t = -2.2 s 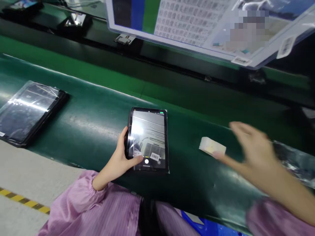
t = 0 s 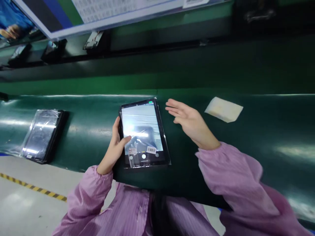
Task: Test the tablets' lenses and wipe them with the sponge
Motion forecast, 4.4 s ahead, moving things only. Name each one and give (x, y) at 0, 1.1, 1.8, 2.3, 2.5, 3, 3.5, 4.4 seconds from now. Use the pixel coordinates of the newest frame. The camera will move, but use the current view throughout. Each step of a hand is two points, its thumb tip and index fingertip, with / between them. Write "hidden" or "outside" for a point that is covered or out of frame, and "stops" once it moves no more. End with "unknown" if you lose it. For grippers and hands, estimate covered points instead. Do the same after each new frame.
right hand: (176, 121)/(168, 100) (159, 117)/(153, 103) (153, 113)/(153, 101) (153, 114)/(154, 101) (138, 125)/(148, 103) (153, 123)/(153, 103) (153, 124)/(153, 105) (164, 118)/(164, 104)

